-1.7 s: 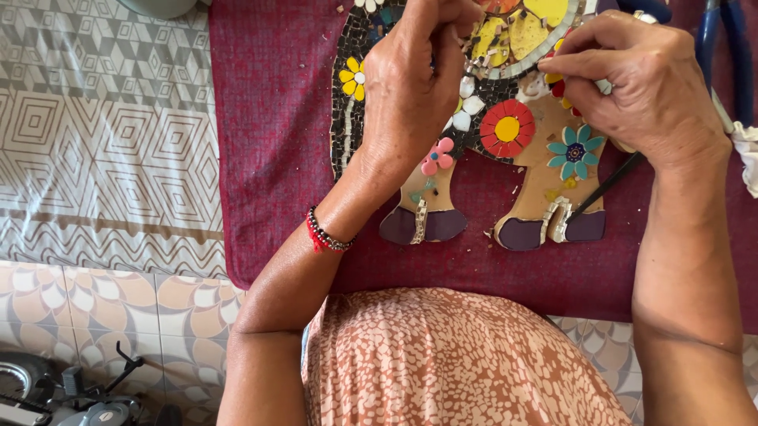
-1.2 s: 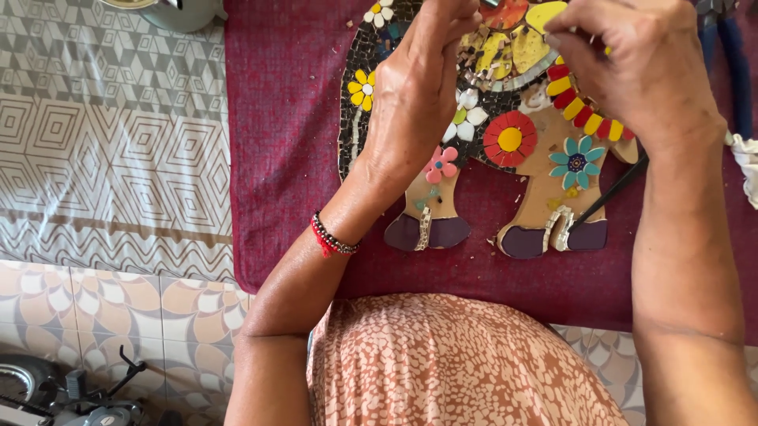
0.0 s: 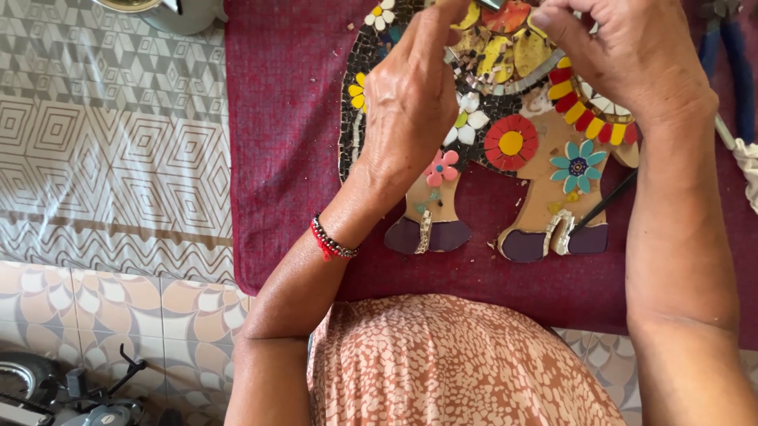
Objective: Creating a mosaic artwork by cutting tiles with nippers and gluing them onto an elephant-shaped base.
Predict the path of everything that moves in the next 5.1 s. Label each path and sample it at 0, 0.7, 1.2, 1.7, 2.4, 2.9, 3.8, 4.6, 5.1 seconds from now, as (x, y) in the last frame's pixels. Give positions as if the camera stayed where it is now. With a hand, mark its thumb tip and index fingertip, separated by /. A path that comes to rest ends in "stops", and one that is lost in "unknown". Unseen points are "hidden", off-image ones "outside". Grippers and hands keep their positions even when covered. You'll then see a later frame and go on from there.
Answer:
small black tile piece: hidden hidden hidden hidden (500, 47) (513, 61) (548, 81) stops
left hand: (416, 73)/(459, 9) (434, 57)/(467, 8) (443, 45)/(464, 9) (460, 47)/(469, 9) (493, 55)/outside (507, 67)/(469, 1) (456, 47)/(466, 26) stops
right hand: (539, 9)/(564, 28) (493, 31)/(484, 29) (485, 40)/(479, 38) (489, 24)/(497, 18) (501, 32)/outside (514, 53)/(520, 49) (555, 82)/(555, 78) (558, 74)/(556, 78) (556, 75)/(553, 77)

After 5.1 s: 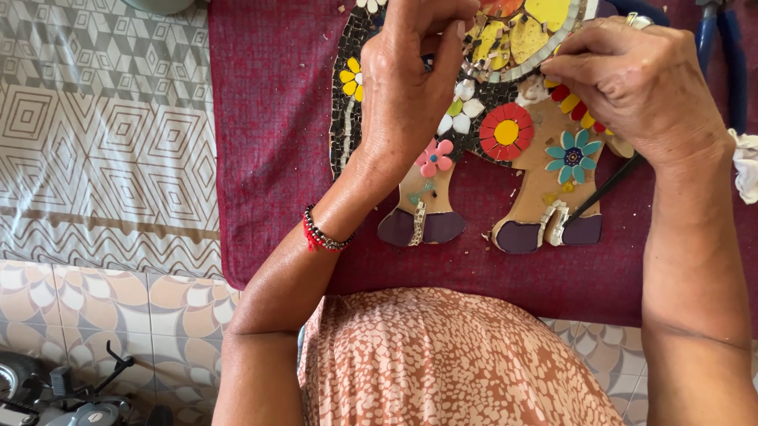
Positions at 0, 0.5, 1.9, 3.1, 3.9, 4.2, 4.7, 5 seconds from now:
left hand: (449, 28)/(463, 10) (450, 28)/(463, 12) (435, 62)/(481, 2) (408, 47)/outside (434, 38)/outside (438, 41)/outside (437, 41)/outside (433, 44)/(475, 6)
right hand: (551, 64)/(548, 65) (550, 69)/(548, 62) (557, 68)/(543, 69) (546, 51)/(550, 46) (498, 27)/(500, 14) (528, 83)/(530, 76) (524, 81)/(530, 75) (521, 81)/(525, 78)

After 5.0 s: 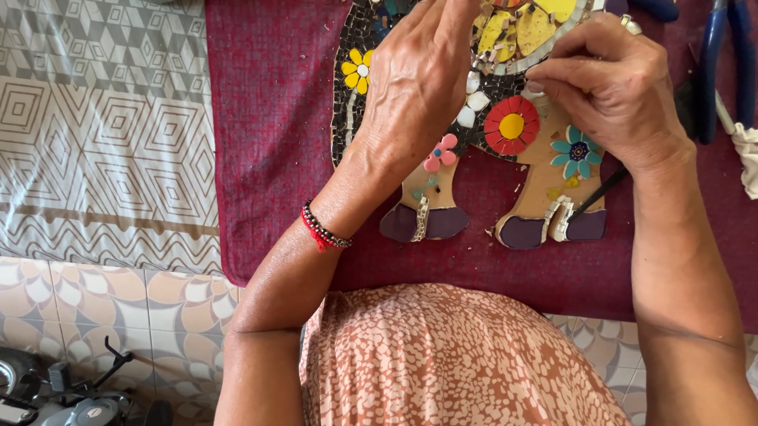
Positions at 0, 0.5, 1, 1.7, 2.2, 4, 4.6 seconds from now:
left hand: (439, 35)/outside (441, 35)/outside (438, 36)/outside (427, 26)/outside (453, 39)/outside (453, 23)/outside (507, 25)/outside
right hand: (528, 74)/(532, 71) (524, 73)/(533, 72) (541, 68)/(547, 60) (532, 86)/(533, 81) (544, 60)/(552, 54) (547, 51)/(549, 47) (498, 27)/(519, 11)

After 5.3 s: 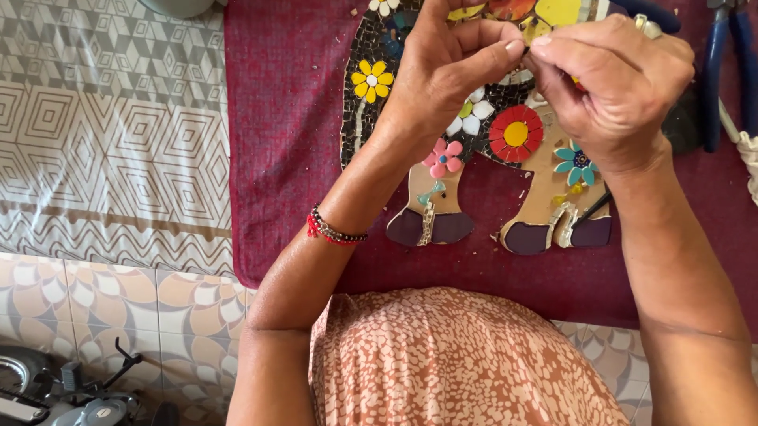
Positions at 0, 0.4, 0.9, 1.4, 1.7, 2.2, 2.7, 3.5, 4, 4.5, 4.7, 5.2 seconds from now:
small black tile piece: (527, 50) (558, 65) (534, 94) (533, 95) hidden hidden hidden hidden hidden (531, 70) (531, 71) (536, 78)
left hand: (518, 51)/(496, 2) (498, 25)/(484, 33) (460, 5)/(430, 38) (458, 4)/(426, 40) (455, 3)/(419, 39) (451, 3)/(414, 43) (457, 3)/(424, 38) (481, 20)/(483, 19) (507, 53)/(488, 21) (513, 54)/(503, 26) (521, 72)/(503, 26) (531, 83)/(509, 34)
right hand: (526, 37)/(535, 44) (553, 52)/(563, 57) (535, 92)/(543, 83) (535, 91)/(540, 84) (543, 100)/(543, 95) (543, 99)/(537, 97) (536, 101)/(535, 101) (547, 89)/(547, 85) (526, 65)/(537, 56) (537, 62)/(541, 61) (537, 62)/(540, 59) (539, 66)/(544, 71)

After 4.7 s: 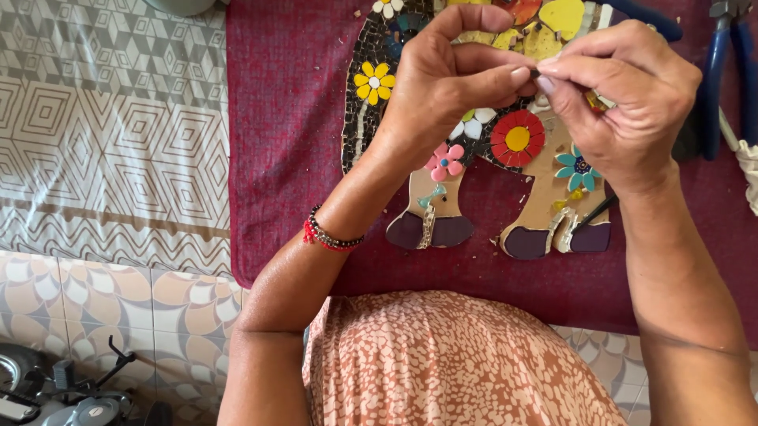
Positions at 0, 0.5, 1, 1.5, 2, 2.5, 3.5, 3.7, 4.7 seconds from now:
small black tile piece: (534, 75) (539, 82) (537, 95) (535, 106) (542, 100) hidden hidden hidden hidden
left hand: (525, 76)/(507, 29) (534, 87)/(513, 37) (479, 35)/(474, 11) (468, 30)/(466, 23) (466, 28)/(472, 33) (461, 18)/(464, 30) (454, 35)/(465, 25) (446, 42)/(471, 30) (390, 35)/(429, 6)
right hand: (540, 66)/(543, 63) (542, 70)/(547, 75) (592, 50)/(596, 52) (536, 103)/(544, 97) (541, 95)/(551, 92) (558, 77)/(561, 78) (543, 72)/(551, 70) (528, 65)/(535, 62) (483, 49)/(488, 46)

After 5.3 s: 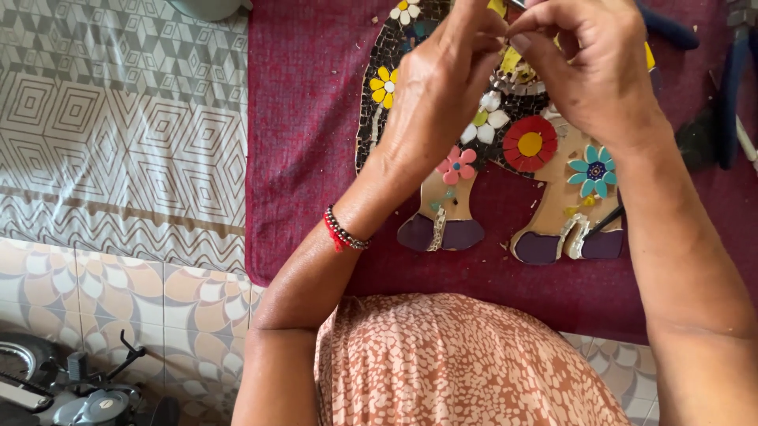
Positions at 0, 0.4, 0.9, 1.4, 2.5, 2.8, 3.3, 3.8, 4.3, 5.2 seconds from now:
small black tile piece: (506, 39) (508, 37) (517, 37) (519, 40) (532, 62) (533, 69) (552, 110) (545, 112) stops
left hand: (490, 50)/(493, 9) (508, 43)/(493, 25) (511, 43)/outside (516, 48)/(482, 15) (526, 58)/(502, 30) (528, 66)/(509, 20) (481, 17)/(420, 59) (473, 24)/(417, 59) stops
right hand: (514, 27)/(515, 35) (500, 30)/(515, 31) (531, 27)/(535, 24) (515, 34)/(528, 30) (526, 50)/(537, 53) (526, 58)/(539, 61) (551, 114)/(560, 101) (542, 114)/(553, 104) stops

